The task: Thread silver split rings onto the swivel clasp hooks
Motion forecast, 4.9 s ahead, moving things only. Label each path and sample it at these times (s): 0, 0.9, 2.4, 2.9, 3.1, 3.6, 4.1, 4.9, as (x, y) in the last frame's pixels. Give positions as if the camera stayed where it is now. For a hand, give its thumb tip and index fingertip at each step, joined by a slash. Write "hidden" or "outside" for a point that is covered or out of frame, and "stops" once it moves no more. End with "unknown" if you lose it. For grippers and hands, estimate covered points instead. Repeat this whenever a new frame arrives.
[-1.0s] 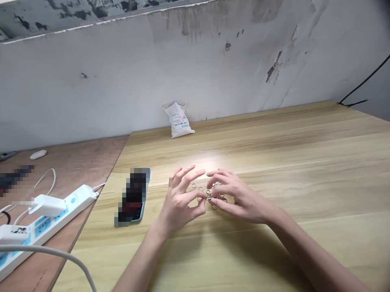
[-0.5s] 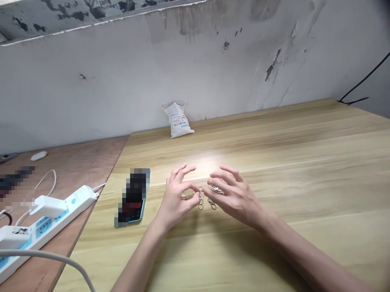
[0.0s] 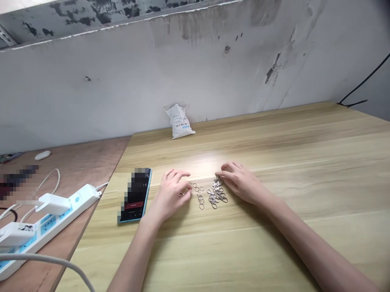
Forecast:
silver swivel clasp hook: hidden (211, 184) (208, 191) (209, 191) (209, 191) (204, 204) (205, 191) (204, 192)
left hand: (188, 189)/(190, 192) (180, 199)/(178, 199) (189, 195)/(195, 195) (190, 197)/(190, 199) (190, 196)/(190, 199) (201, 198)/(203, 198) (200, 192)/(202, 191) (198, 191)/(201, 193)
right hand: (224, 177)/(217, 176) (216, 184)/(210, 184) (211, 188)/(206, 190) (211, 187)/(207, 189) (212, 187)/(207, 189) (204, 200)/(196, 213) (205, 193)/(207, 205) (207, 193)/(208, 199)

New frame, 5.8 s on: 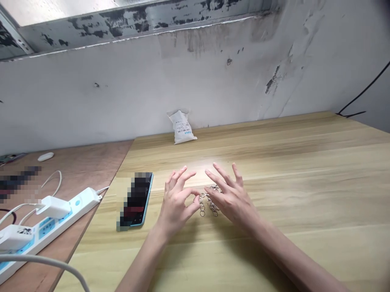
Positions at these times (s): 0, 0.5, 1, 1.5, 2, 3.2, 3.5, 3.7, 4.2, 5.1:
left hand: (196, 195)/(199, 197) (197, 200)/(198, 204) (195, 201)/(197, 204) (200, 196)/(203, 191) (205, 204)/(210, 197) (186, 201)/(192, 192) (185, 202)/(189, 197) (184, 201)/(186, 203) (186, 200)/(187, 202) (194, 193)/(193, 197)
right hand: (211, 192)/(206, 191) (214, 199)/(205, 200) (211, 211)/(197, 215) (223, 187)/(218, 187) (216, 190)/(211, 188) (229, 193)/(220, 189) (231, 196)/(225, 196) (231, 195)/(231, 199) (232, 192)/(236, 202) (210, 184)/(211, 191)

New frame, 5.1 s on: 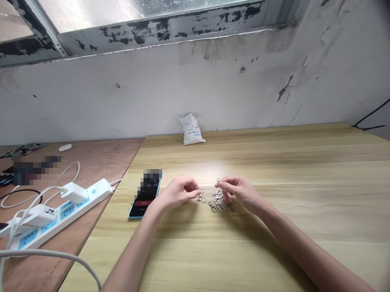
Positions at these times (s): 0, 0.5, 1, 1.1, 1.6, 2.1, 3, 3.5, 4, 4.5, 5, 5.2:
silver swivel clasp hook: (218, 182) (214, 187) (213, 184) (214, 188) (214, 183) (213, 185) (213, 194) (213, 193) (213, 193) (213, 191) (210, 194) (213, 188)
silver split ring: (200, 191) (212, 187) (212, 185) (213, 188) (209, 184) (209, 186) (210, 193) (210, 193) (210, 193) (209, 191) (207, 192) (208, 187)
left hand: (202, 192)/(200, 195) (215, 188)/(215, 189) (212, 187)/(213, 188) (213, 189)/(214, 190) (206, 187)/(208, 188) (206, 188)/(208, 189) (208, 193)/(208, 197) (207, 193)/(209, 195) (206, 192)/(210, 195) (206, 188)/(206, 193) (205, 189)/(205, 194) (207, 188)/(206, 189)
right hand: (218, 184)/(219, 192) (211, 189)/(211, 198) (214, 188)/(214, 198) (213, 190)/(216, 201) (220, 184)/(217, 185) (218, 186)/(216, 188) (219, 190)/(216, 194) (218, 192)/(216, 194) (218, 192)/(216, 194) (219, 191)/(217, 193) (216, 193)/(213, 197) (220, 189)/(218, 193)

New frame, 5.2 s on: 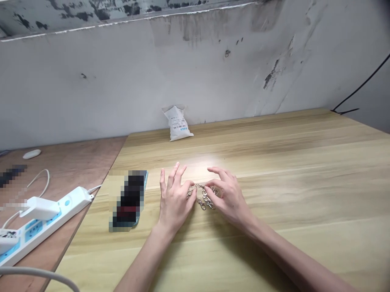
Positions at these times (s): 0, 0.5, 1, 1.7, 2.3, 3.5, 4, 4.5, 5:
silver swivel clasp hook: (201, 186) (206, 180) (209, 178) (207, 179) (201, 181) (202, 192) (200, 186) (201, 187) (199, 192)
silver split ring: hidden hidden hidden hidden (200, 185) (200, 193) (196, 186) (197, 187) (197, 194)
left hand: (195, 187)/(194, 187) (196, 186)/(199, 183) (199, 181)/(201, 184) (192, 182)/(193, 190) (201, 188)/(201, 189) (201, 195)/(201, 199) (192, 187)/(193, 190) (193, 189)/(195, 193) (196, 196)/(198, 201)
right hand: (208, 187)/(206, 191) (212, 180)/(211, 184) (214, 178)/(213, 182) (211, 179)/(211, 183) (205, 183)/(203, 185) (206, 194)/(206, 201) (206, 187)/(205, 189) (206, 188)/(205, 190) (208, 190)/(202, 193)

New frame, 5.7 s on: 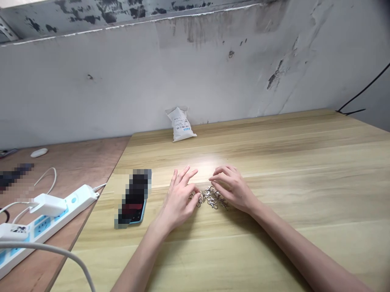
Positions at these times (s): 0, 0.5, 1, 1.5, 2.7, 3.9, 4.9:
silver swivel clasp hook: (203, 192) (203, 192) (201, 190) (203, 187) (200, 190) (181, 179) hidden
silver split ring: (200, 192) (201, 192) (199, 191) (201, 187) (198, 189) (183, 183) hidden
left hand: (197, 193)/(198, 198) (198, 193)/(200, 197) (199, 192)/(199, 194) (199, 188)/(203, 186) (197, 188)/(196, 193) (184, 191)/(182, 192) (189, 185)/(190, 188)
right hand: (214, 182)/(209, 182) (207, 193)/(209, 195) (206, 191)/(205, 196) (208, 189)/(205, 190) (206, 190)/(205, 194) (212, 186)/(211, 190) (210, 185)/(210, 190)

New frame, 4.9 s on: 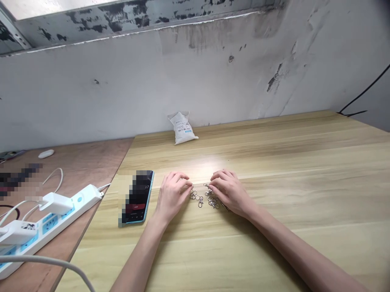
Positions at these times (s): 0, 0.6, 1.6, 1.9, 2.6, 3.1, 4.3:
silver split ring: (193, 187) (200, 189) (200, 188) (199, 191) (200, 191) (202, 190) (201, 184)
left hand: (191, 185)/(191, 188) (197, 186)/(197, 194) (197, 189)/(198, 190) (196, 189)/(196, 192) (198, 190)/(200, 181) (198, 192)/(200, 191) (198, 187)/(201, 187)

